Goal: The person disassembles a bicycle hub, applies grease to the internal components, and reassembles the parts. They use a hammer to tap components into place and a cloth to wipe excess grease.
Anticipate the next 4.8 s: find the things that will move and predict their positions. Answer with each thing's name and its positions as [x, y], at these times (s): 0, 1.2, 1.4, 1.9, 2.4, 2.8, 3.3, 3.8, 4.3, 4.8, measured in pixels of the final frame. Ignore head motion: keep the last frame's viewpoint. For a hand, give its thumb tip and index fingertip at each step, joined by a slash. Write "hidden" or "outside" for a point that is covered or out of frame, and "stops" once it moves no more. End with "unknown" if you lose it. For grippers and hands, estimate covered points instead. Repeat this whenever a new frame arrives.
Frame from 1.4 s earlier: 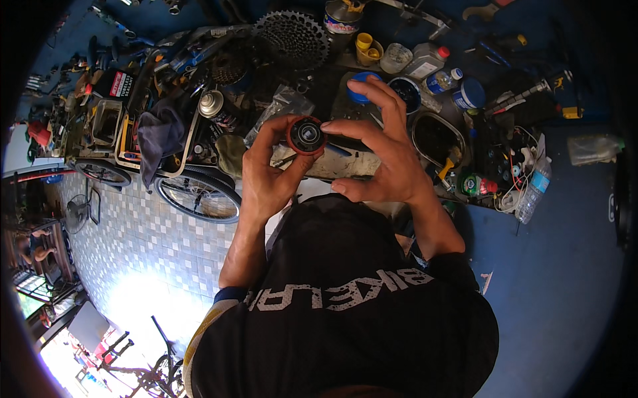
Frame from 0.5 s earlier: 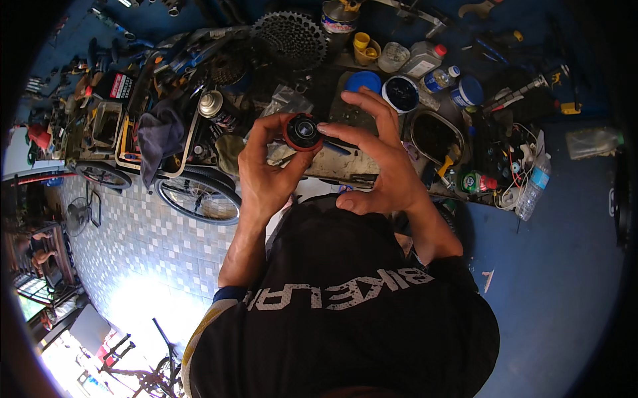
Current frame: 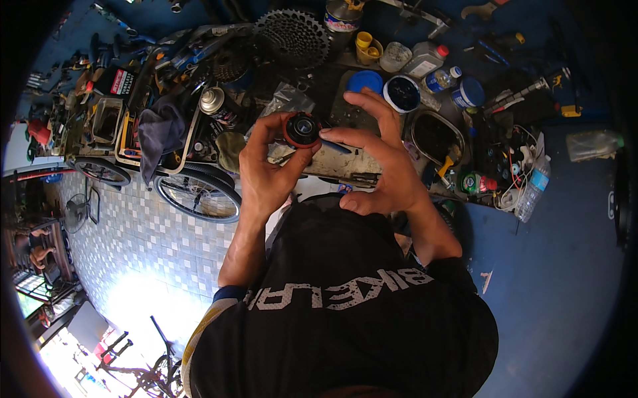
red freehub body: [302, 130] [303, 126] [306, 127] [315, 139] [320, 152] [314, 158] [303, 185] [241, 189] [258, 137] [302, 103]
clear plastic bag: [283, 103] [283, 103] [283, 103] [283, 103] [283, 103] [283, 103] [268, 110] [268, 92] stops
left hand: [314, 145]/[293, 116] [303, 140]/[291, 110] [308, 142]/[296, 112] [314, 159]/[315, 129] [316, 169]/[322, 146] [313, 174]/[318, 150] [301, 201]/[305, 177] [247, 205]/[243, 182] [269, 149]/[257, 125] [307, 108]/[303, 93]
right hand: [335, 205]/[328, 142] [316, 204]/[311, 143] [309, 194]/[305, 135] [322, 193]/[319, 123] [330, 197]/[323, 128] [367, 105]/[376, 87] [288, 78]/[289, 73] [238, 149]/[238, 144] [261, 148]/[262, 130] [391, 151]/[394, 146]

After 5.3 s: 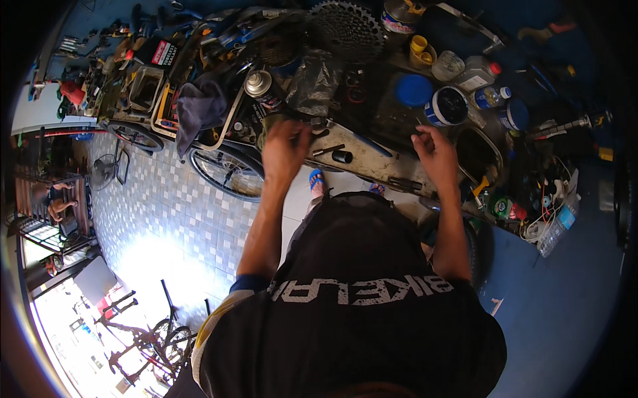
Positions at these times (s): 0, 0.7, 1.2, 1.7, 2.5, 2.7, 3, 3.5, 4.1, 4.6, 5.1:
olive green cloth: [269, 127] [283, 138] [306, 112] [329, 127] [340, 138] [342, 143] [345, 139] [344, 150] [348, 155] [344, 147] [336, 141]
left hand: [307, 131]/[301, 128] [281, 121]/[283, 115] [291, 79]/[282, 82] [311, 113]/[325, 110] [333, 124]/[339, 124] [332, 122]/[342, 124] [333, 135]/[341, 130] [336, 142]/[347, 137] [337, 143]/[349, 141] [332, 138]/[341, 135] [325, 130]/[332, 125]
right hand: [414, 138]/[419, 128] [400, 127]/[401, 121] [375, 117]/[381, 112] [356, 123]/[354, 116] [345, 147]/[350, 121] [350, 137]/[355, 130] [349, 136]/[351, 130] [349, 142]/[347, 135] [353, 147]/[353, 139] [389, 132]/[389, 125] [404, 132]/[408, 124]

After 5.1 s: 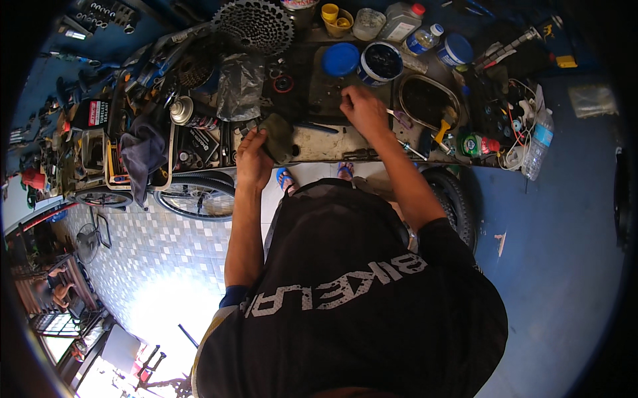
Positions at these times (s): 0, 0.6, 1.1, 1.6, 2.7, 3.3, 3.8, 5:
olive green cloth: [276, 137] [273, 137] [272, 138] [272, 139] [246, 132] [268, 128] [263, 132] [274, 141]
left hand: [262, 131]/[268, 123] [256, 135]/[260, 126] [254, 136]/[259, 127] [256, 135]/[258, 129] [224, 144]/[231, 130] [255, 129]/[264, 122] [247, 135]/[260, 122] [262, 132]/[269, 128]
right hand: [345, 104]/[346, 95] [337, 110]/[338, 107] [344, 110]/[340, 106] [339, 113]/[339, 106] [335, 91]/[334, 86] [332, 101]/[334, 95] [332, 99]/[337, 93] [277, 139]/[275, 127]

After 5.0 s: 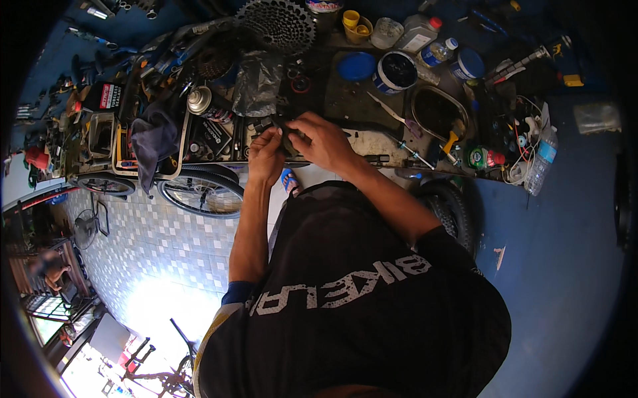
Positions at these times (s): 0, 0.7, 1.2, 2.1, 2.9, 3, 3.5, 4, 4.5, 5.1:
left hand: [276, 129]/[283, 126] [279, 129]/[289, 123] [279, 131]/[291, 126] [275, 128]/[287, 124] [265, 134]/[278, 128] [265, 134]/[278, 128] [264, 133]/[278, 127] [265, 131]/[279, 125] [263, 132]/[277, 125] [260, 135]/[273, 127]
right hand: [291, 138]/[290, 126] [287, 139]/[289, 129] [293, 136]/[295, 128] [361, 110]/[358, 105] [342, 105]/[343, 100] [342, 106]/[343, 101] [347, 97]/[347, 93] [342, 115]/[344, 110] [345, 103]/[344, 98] [335, 105]/[331, 97]

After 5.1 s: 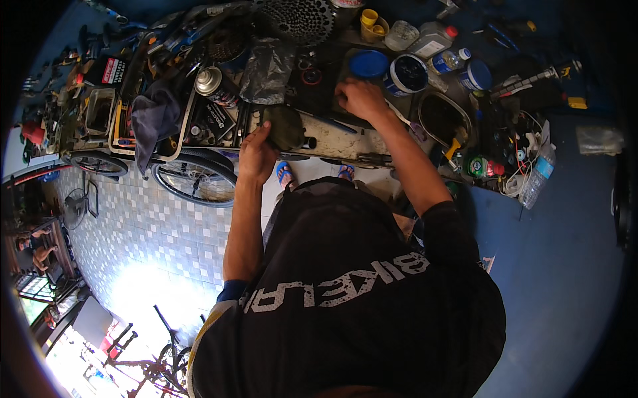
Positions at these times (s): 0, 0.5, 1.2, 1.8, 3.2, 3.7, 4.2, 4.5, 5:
left hand: [265, 123]/[279, 116] [270, 120]/[283, 115] [281, 133]/[290, 129] [276, 125]/[282, 119] [270, 127]/[280, 114] [263, 128]/[274, 114] [261, 129]/[272, 114] [264, 129]/[274, 115] [279, 125]/[288, 119]
right hand: [342, 101]/[339, 93] [345, 87]/[341, 82] [296, 131]/[294, 124] [289, 132]/[288, 122] [351, 111]/[353, 106] [369, 101]/[362, 94] [332, 92]/[332, 85] [329, 91]/[330, 82] [297, 125]/[295, 114]

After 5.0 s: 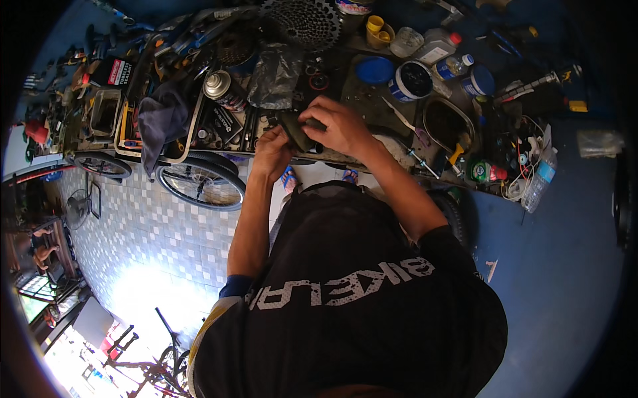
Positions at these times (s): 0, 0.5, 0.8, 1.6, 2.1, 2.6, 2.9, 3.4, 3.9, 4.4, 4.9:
left hand: [286, 129]/[296, 124] [286, 129]/[294, 122] [287, 128]/[295, 119] [287, 133]/[295, 127] [271, 129]/[285, 115] stops
right hand: [305, 130]/[303, 119] [304, 138]/[299, 118] [303, 133]/[301, 120] [301, 134]/[302, 125] [364, 116]/[364, 111] [369, 108]/[366, 100] [354, 101]/[348, 93] [353, 103]/[352, 98] stops

